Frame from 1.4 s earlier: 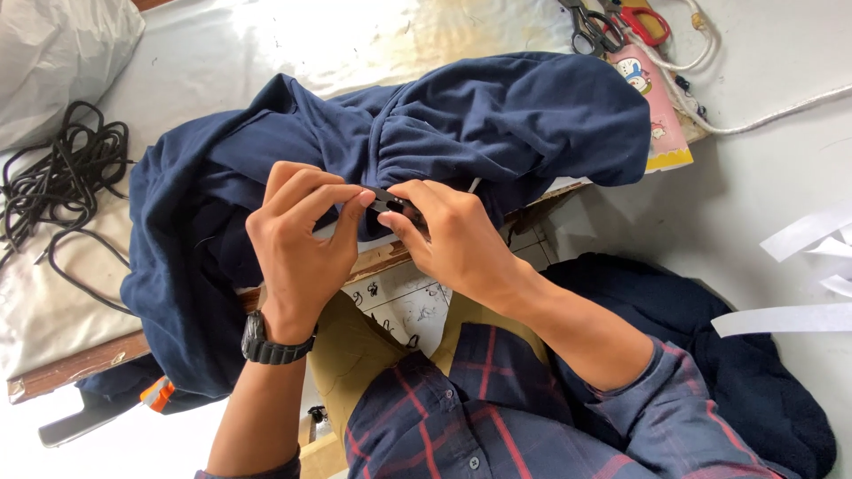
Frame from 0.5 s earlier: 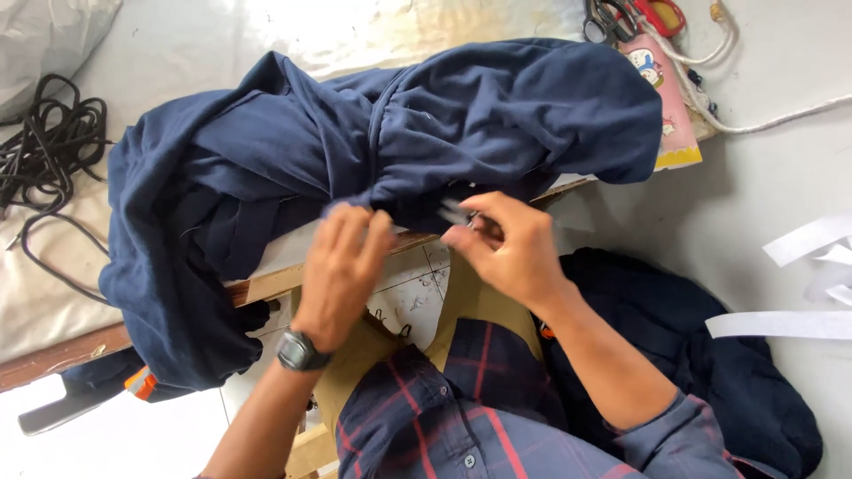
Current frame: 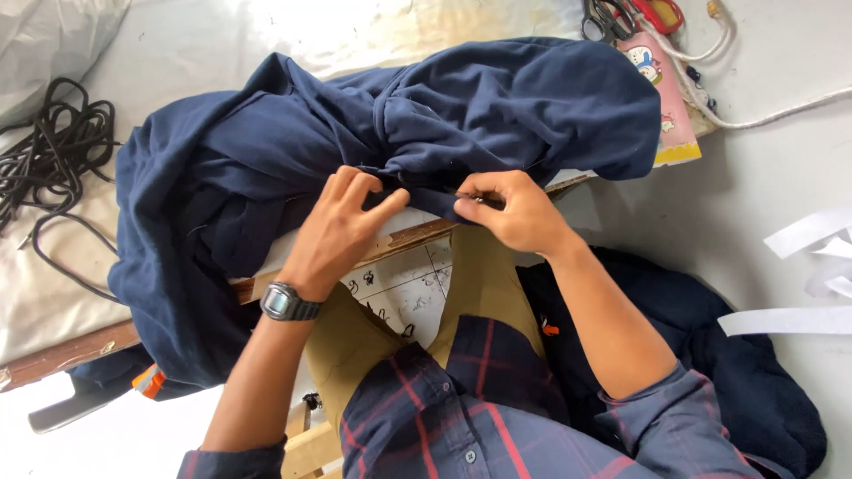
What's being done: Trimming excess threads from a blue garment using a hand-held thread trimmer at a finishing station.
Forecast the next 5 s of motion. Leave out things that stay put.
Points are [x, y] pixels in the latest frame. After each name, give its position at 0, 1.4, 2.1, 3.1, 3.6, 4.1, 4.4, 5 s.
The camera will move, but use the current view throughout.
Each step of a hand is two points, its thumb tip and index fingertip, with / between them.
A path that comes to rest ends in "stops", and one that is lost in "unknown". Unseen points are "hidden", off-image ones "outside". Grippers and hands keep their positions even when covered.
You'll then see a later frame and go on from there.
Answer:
navy blue hoodie: [357, 146] [358, 139] [354, 142] [351, 159] [336, 142] [371, 153] [379, 151] [355, 147]
black thread snips: [485, 198] [490, 147] [483, 163] [524, 142] [515, 114] [513, 100] [516, 92] [517, 89]
left hand: [386, 204]/[405, 192] [405, 175]/[393, 185] [352, 166]/[348, 164] [262, 71]/[266, 78] [424, 158]/[431, 125] [395, 109]/[399, 107] [393, 103]/[387, 100] [434, 217]/[440, 234]
right hand: [458, 204]/[459, 212] [471, 149]/[487, 171] [467, 170]/[465, 173] [487, 133]/[523, 163] [482, 110]/[496, 144] [479, 103]/[505, 132] [485, 96]/[503, 125] [486, 95]/[517, 121]

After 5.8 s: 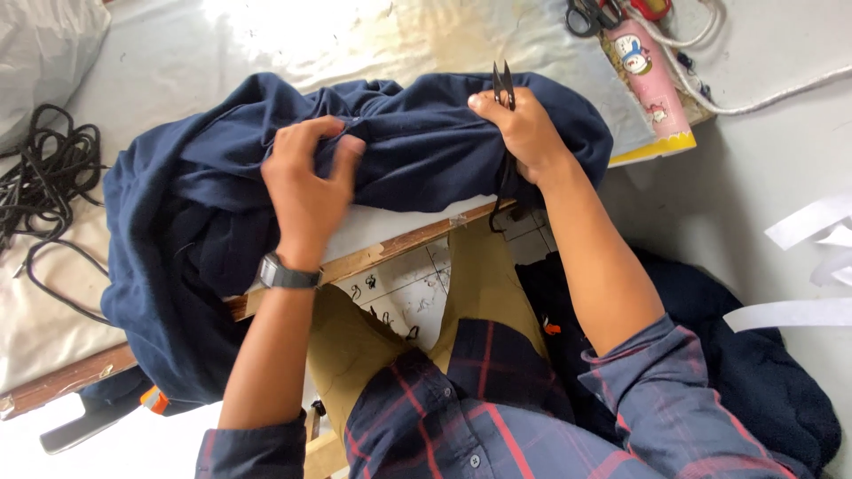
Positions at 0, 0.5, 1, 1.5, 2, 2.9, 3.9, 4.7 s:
navy blue hoodie: [366, 162] [376, 160] [353, 154] [362, 149] [364, 158] [362, 165] [306, 161] [345, 145]
black thread snips: [505, 90] [507, 93] [502, 96] [486, 76] [380, 128] [376, 136] [465, 137] [470, 116]
left hand: [351, 140]/[341, 135] [380, 129]/[361, 112] [332, 116]/[335, 127] [347, 118]/[344, 125] [351, 112]/[346, 124] [356, 113]/[349, 130] [419, 152]/[409, 130] [368, 158]/[331, 133]
right hand: [471, 100]/[504, 120] [474, 101]/[514, 120] [471, 99]/[506, 120] [479, 81]/[481, 91] [379, 138]/[388, 123] [370, 142]/[377, 135] [456, 143]/[467, 131] [455, 118]/[464, 112]

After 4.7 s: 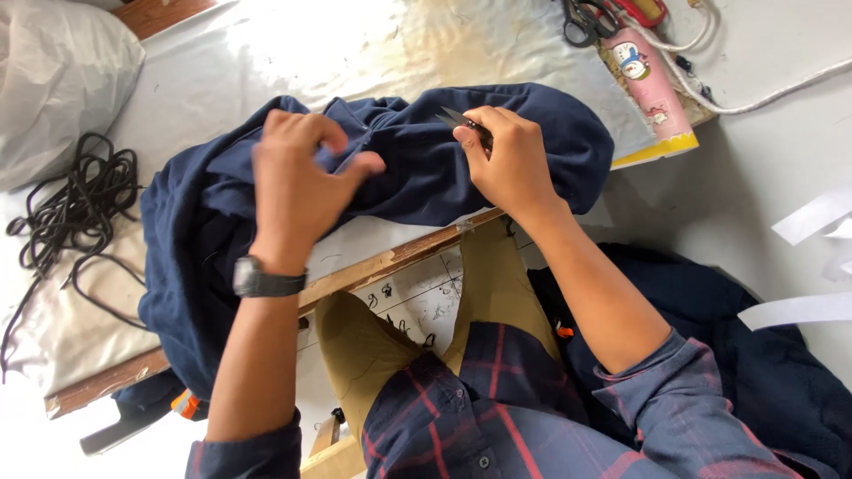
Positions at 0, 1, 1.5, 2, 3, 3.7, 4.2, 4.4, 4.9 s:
navy blue hoodie: [357, 153] [357, 153] [346, 158] [340, 176] [321, 184] [360, 157] [315, 154] [336, 146] [349, 137]
black thread snips: [469, 125] [453, 133] [457, 130] [455, 130] outside [601, 109] [634, 6] [616, 32] [634, 69]
left hand: [374, 168]/[339, 146] [380, 164]/[338, 139] [423, 197]/[422, 199] [189, 229]/[193, 228] [50, 210]/[67, 237] [226, 236]/[249, 183] [42, 188]/[2, 163] [203, 179]/[175, 143] [317, 168]/[333, 154]
right hand: [454, 128]/[463, 122] [442, 137]/[448, 131] [446, 133]/[450, 128] [422, 178]/[447, 120] outside [585, 116]/[583, 91] [601, 6]/[619, 32] [586, 42]/[596, 36] [705, 20]/[725, 40]

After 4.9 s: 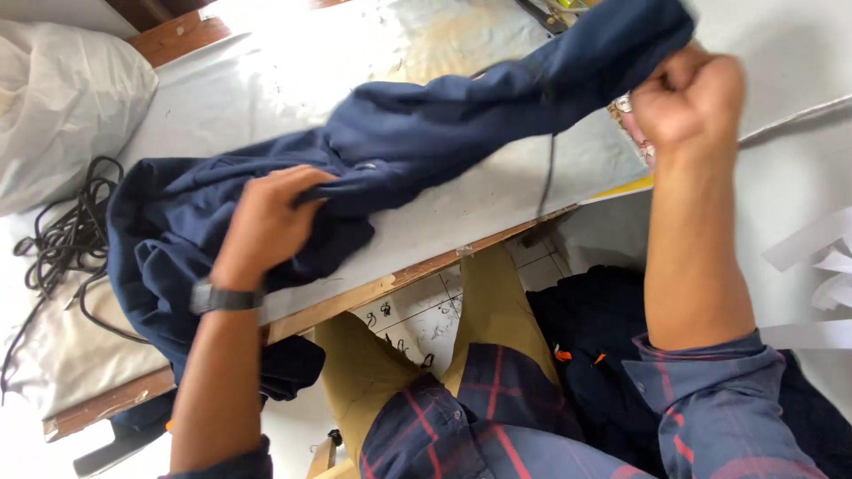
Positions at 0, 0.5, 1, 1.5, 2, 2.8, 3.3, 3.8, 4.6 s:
navy blue hoodie: [353, 166] [326, 203] [318, 188] [304, 186] [307, 207] [306, 206] [312, 218] [318, 220] [294, 245]
black thread snips: [626, 102] [546, 115] [531, 134] [540, 101] [514, 167] [540, 97] [537, 114] [524, 140] [500, 190]
left hand: [321, 196]/[337, 183] [280, 170]/[279, 149] [234, 252]/[269, 205] [136, 251]/[143, 200] [392, 209]/[356, 162] [268, 158]/[272, 196] [321, 193]/[252, 146] [324, 232]/[306, 181] [234, 251]/[226, 207]
right hand: [691, 60]/[710, 78] [501, 109]/[500, 131] [506, 135]/[503, 138] [515, 100]/[539, 127] [482, 168]/[510, 205] [519, 92]/[526, 94] [512, 107]/[522, 114] [531, 114]/[522, 138] [473, 189]/[466, 200]

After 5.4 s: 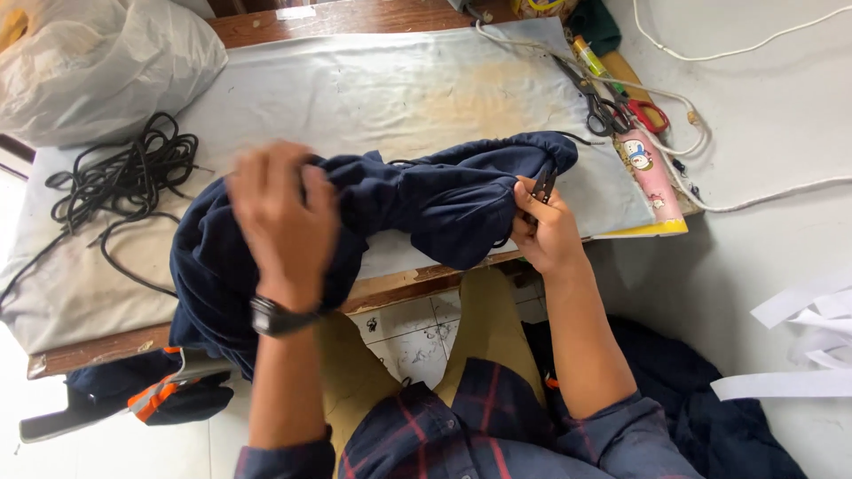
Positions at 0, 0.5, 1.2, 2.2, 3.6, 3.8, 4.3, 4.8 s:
navy blue hoodie: [353, 213] [347, 231] [343, 234] [356, 229] [334, 233] [355, 232] [397, 228] [387, 225]
black thread snips: [542, 190] [538, 191] [522, 205] [518, 227] [496, 264] [517, 245] [543, 240] [635, 214]
left hand: [309, 167]/[313, 160] [459, 206]/[461, 207] [471, 243]/[465, 225] [458, 229]/[458, 235] [433, 217]/[415, 253] [470, 270]/[462, 262] [409, 204]/[397, 217] [316, 130]/[308, 181]
right hand: [521, 185]/[516, 194] [518, 189]/[504, 190] [501, 201]/[492, 206] [489, 218]/[481, 235] [462, 272]/[491, 281] [482, 241]/[496, 265] [503, 250]/[510, 248] [591, 225]/[595, 219]

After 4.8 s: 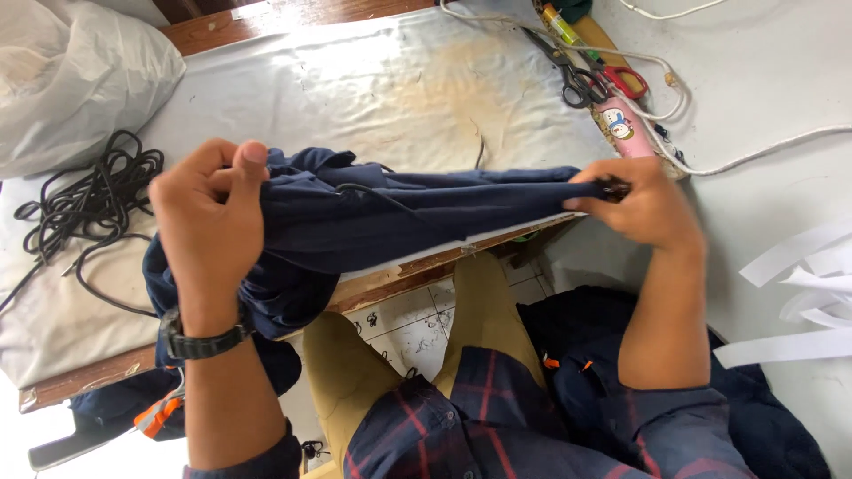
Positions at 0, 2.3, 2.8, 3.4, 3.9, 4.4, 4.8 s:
navy blue hoodie: [353, 226] [397, 194] [347, 236] [306, 198] [318, 213] [303, 230] [305, 233]
black thread snips: [611, 188] hidden hidden hidden hidden [436, 166] [433, 177]
left hand: [257, 137]/[261, 190] [220, 357]/[234, 337] unknown
right hand: [567, 203]/[571, 196] outside [498, 65]/[509, 63] [534, 110]/[544, 111] [496, 51]/[505, 56] [405, 198]/[402, 155] [408, 190]/[412, 172]

